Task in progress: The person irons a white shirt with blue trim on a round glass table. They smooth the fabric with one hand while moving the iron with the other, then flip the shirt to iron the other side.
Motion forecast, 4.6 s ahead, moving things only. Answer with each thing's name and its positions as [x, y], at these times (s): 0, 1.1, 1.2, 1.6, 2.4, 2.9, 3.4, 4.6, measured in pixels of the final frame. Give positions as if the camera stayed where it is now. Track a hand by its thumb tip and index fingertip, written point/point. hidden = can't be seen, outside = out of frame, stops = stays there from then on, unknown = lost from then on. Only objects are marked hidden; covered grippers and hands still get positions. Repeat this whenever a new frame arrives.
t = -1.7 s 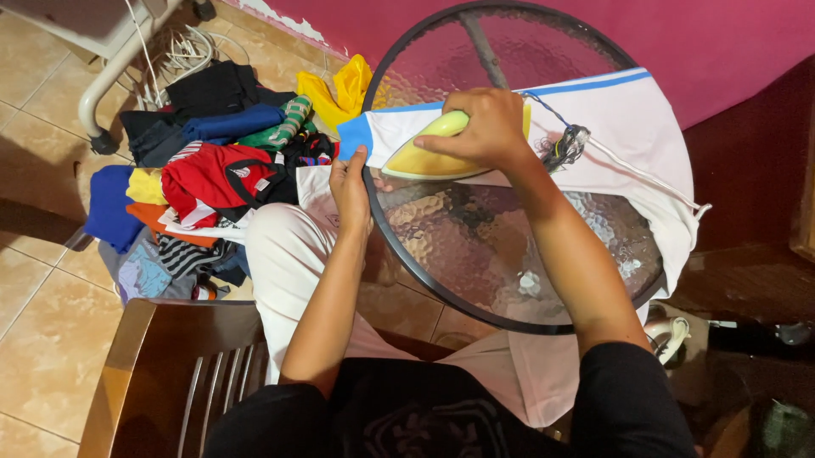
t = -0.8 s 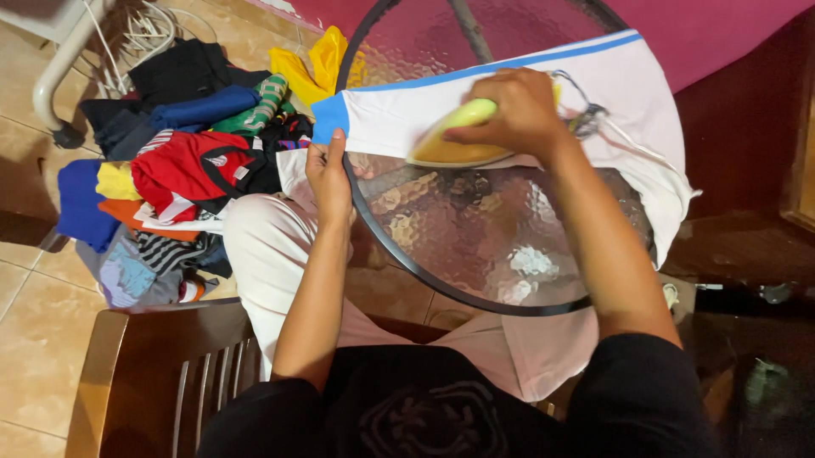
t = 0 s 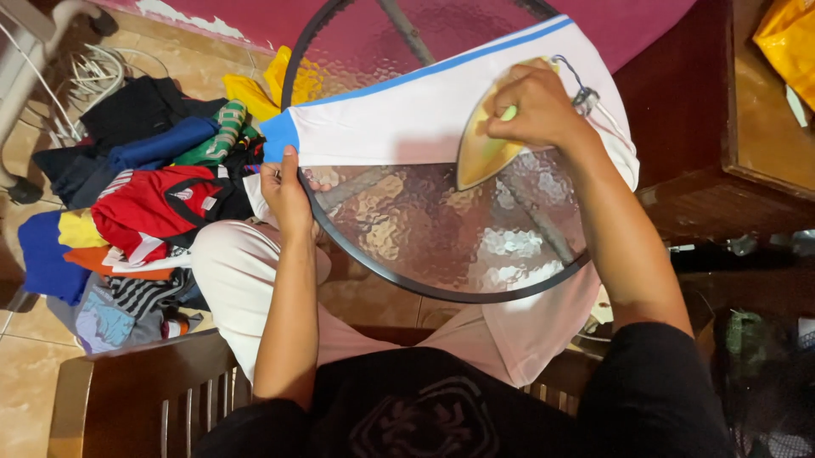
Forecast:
yellow clothes iron: [502, 125] [486, 122] [462, 126] [541, 122] [400, 118] [405, 114] [401, 127] [388, 119]
left hand: [288, 150]/[289, 172] [286, 150]/[285, 169] [288, 146]/[287, 164] [288, 149]/[284, 164] [319, 138]/[286, 135] [314, 143]/[286, 136] stops
right hand: [481, 130]/[495, 125] [458, 103]/[466, 105] [427, 102]/[444, 108] [516, 113]/[533, 113] [343, 106]/[386, 86] [348, 112]/[391, 90] [356, 147]/[383, 114] [326, 96]/[370, 88]

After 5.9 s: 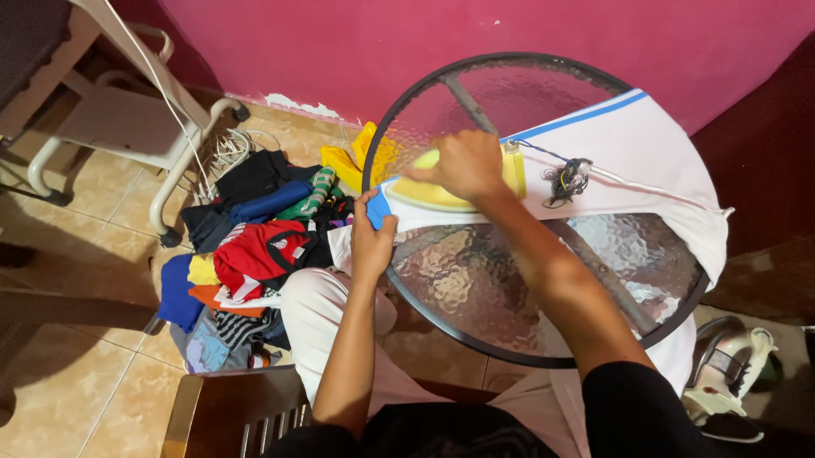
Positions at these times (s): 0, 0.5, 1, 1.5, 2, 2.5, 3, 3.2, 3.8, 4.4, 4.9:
yellow clothes iron: [458, 177] [455, 174] [462, 175] [461, 170] [454, 175] [443, 185] [474, 169] [491, 164] [566, 150] [582, 152] [571, 165]
white shirt with blue trim: [605, 159] [605, 162] [606, 163] [606, 161] [605, 164] [601, 163] [602, 161] [603, 160] [602, 172] [587, 172] [614, 172]
left hand: [392, 219]/[377, 190] [396, 222]/[378, 192] [395, 222]/[375, 191] [390, 219]/[375, 189] [392, 221]/[375, 192] [391, 221]/[374, 191] [388, 221]/[374, 197] [393, 208]/[375, 197] [392, 219]/[372, 202] stops
right hand: [406, 174]/[437, 160] [402, 166]/[438, 159] [409, 175]/[438, 159] [410, 171]/[439, 156] [399, 168]/[431, 157] [393, 169]/[427, 160] [423, 150]/[464, 139] [445, 134]/[477, 118] [529, 110]/[567, 118] [554, 104]/[586, 112] [552, 128]/[584, 113]

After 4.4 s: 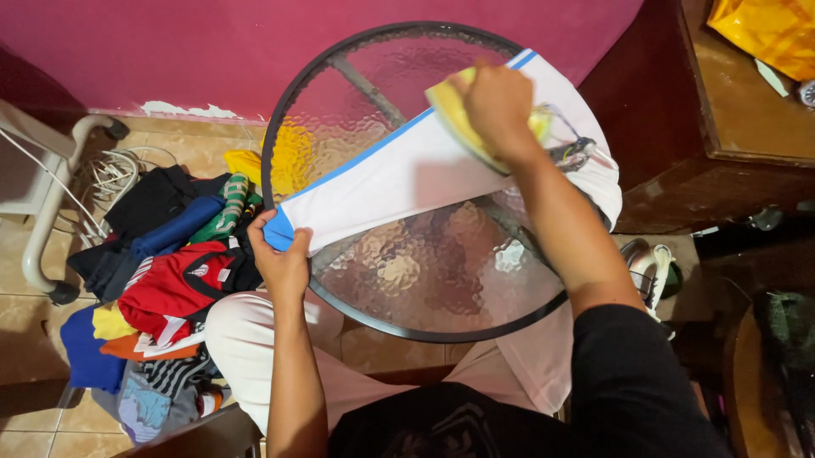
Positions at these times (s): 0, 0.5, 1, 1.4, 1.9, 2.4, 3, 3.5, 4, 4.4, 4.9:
yellow clothes iron: [484, 121] [477, 136] [530, 99] [463, 151] [417, 198] [398, 191] [487, 150] [422, 184] [359, 214] [360, 211] [356, 206]
white shirt with blue trim: [490, 142] [514, 138] [488, 143] [517, 148] [506, 143] stops
left hand: [302, 231]/[275, 216] [301, 231]/[273, 215] [303, 229]/[274, 216] [301, 230]/[272, 216] [291, 234]/[255, 222] [300, 222]/[251, 218] [438, 224]/[416, 183] [314, 202]/[262, 184] [313, 205]/[271, 183] [320, 206]/[270, 183] [325, 210]/[280, 179]
right hand: [447, 76]/[479, 80] [451, 102]/[478, 81] [526, 52]/[550, 48] [439, 114]/[462, 89] [383, 179]/[397, 153] [364, 177]/[384, 154] [459, 128]/[475, 108] [389, 164]/[404, 140] [314, 192]/[331, 165] [315, 185]/[340, 157] [310, 183]/[334, 157]

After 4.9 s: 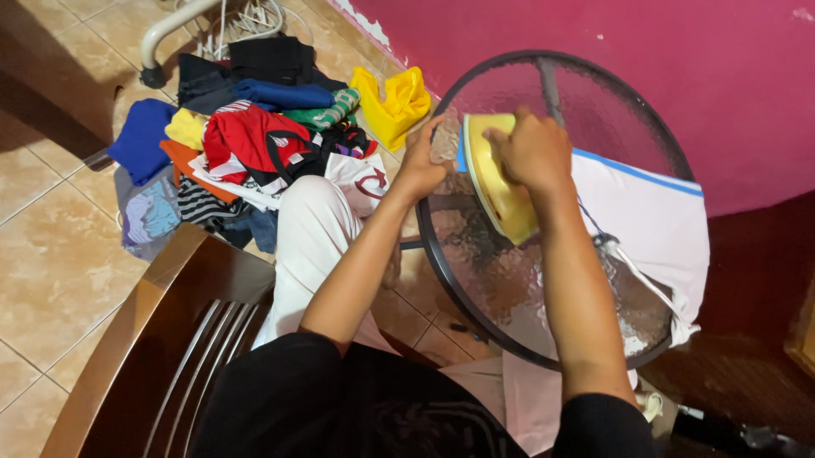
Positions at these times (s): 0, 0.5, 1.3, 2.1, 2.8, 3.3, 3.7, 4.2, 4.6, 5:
yellow clothes iron: [502, 176] [495, 174] [490, 185] [498, 179] [530, 185] [522, 176] [604, 199] [603, 220] [590, 213] [598, 217]
white shirt with blue trim: [627, 214] [627, 214] [627, 214] [627, 214] [627, 214] [631, 216] [652, 227] [636, 232] [533, 226] [556, 232]
left hand: [457, 162]/[442, 113] [457, 165]/[444, 113] [451, 170]/[448, 118] [450, 158]/[447, 131] [449, 161]/[449, 134] [472, 169]/[497, 138] [484, 191]/[490, 156] [420, 148]/[432, 143] [252, 83]/[255, 91] [444, 158]/[459, 124]
right hand: [490, 131]/[515, 126] [478, 130]/[505, 123] [476, 143]/[503, 137] [488, 137]/[512, 130] [525, 141]/[551, 138] [522, 134]/[546, 131] [609, 155]/[633, 165] [610, 180]/[630, 184] [593, 172]/[617, 163] [608, 178]/[627, 174]

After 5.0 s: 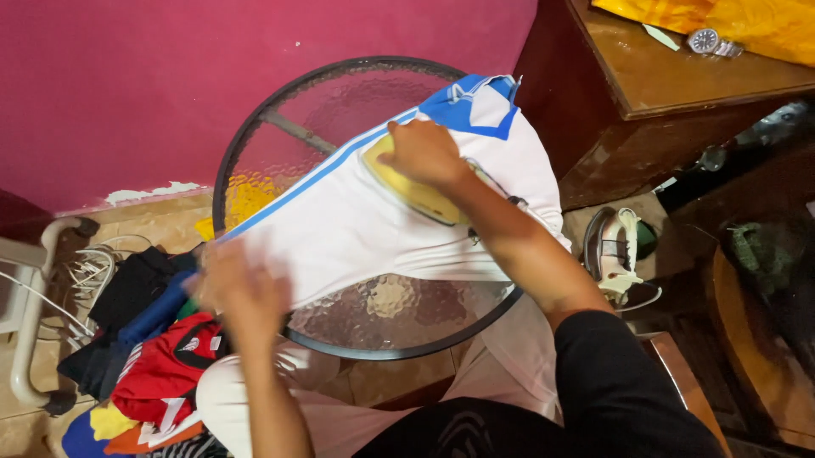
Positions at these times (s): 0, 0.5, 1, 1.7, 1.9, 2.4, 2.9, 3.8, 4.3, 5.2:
yellow clothes iron: [415, 177] [524, 117] [715, 34] [697, 36] stops
white shirt with blue trim: [405, 216] [423, 215] [422, 214] [422, 214] [422, 214] [413, 230] [393, 215] [382, 227] [381, 223] [377, 217]
left hand: [265, 269]/[239, 244] [315, 261]/[283, 228] [300, 259]/[266, 229] [300, 257]/[266, 229] [299, 261]/[267, 232] [255, 302]/[254, 286] [249, 334]/[245, 325] [269, 327]/[206, 316] [301, 332]/[254, 323] [338, 288]/[302, 262]
right hand: [379, 156]/[393, 133] [508, 87]/[532, 74] [758, 3]/outside [717, 28]/outside [573, 94]/[586, 59] [401, 176]/[417, 135] [303, 153]/[332, 114] [313, 261]/[295, 214] [402, 182]/[401, 149] [434, 146]/[446, 116]

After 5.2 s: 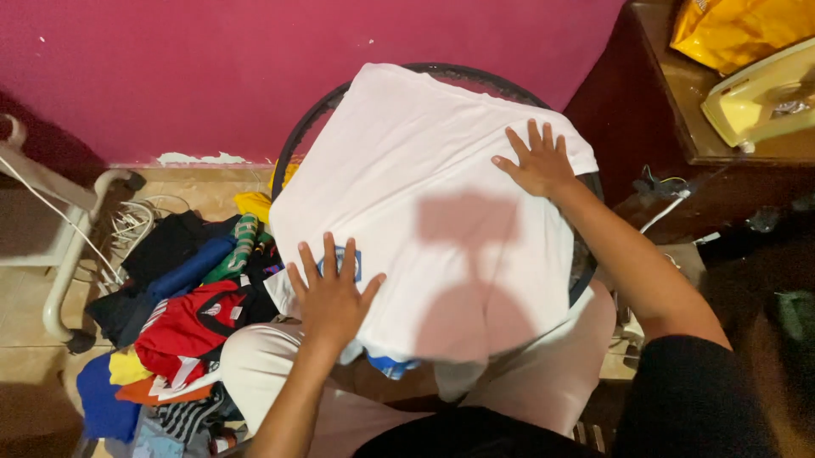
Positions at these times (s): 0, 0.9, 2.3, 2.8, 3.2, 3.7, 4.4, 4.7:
yellow clothes iron: [767, 98] [767, 98] [660, 126] [475, 234] [410, 186] [371, 194] [355, 143] [373, 183]
white shirt with blue trim: [427, 216] [436, 223] [432, 232] stops
left hand: [382, 276]/[350, 245] [389, 220]/[358, 188] [607, 289]/[602, 230] [337, 156]/[283, 129] [315, 156]/[282, 155] [297, 146]/[288, 154] [322, 269]/[275, 241] [323, 270]/[276, 242]
right hand: [493, 158]/[508, 132] [532, 182]/[544, 150] [689, 105]/[700, 106] [449, 221]/[479, 208] [368, 174]/[407, 161] [328, 192]/[362, 169] [311, 131]/[345, 122] [328, 177]/[364, 163]

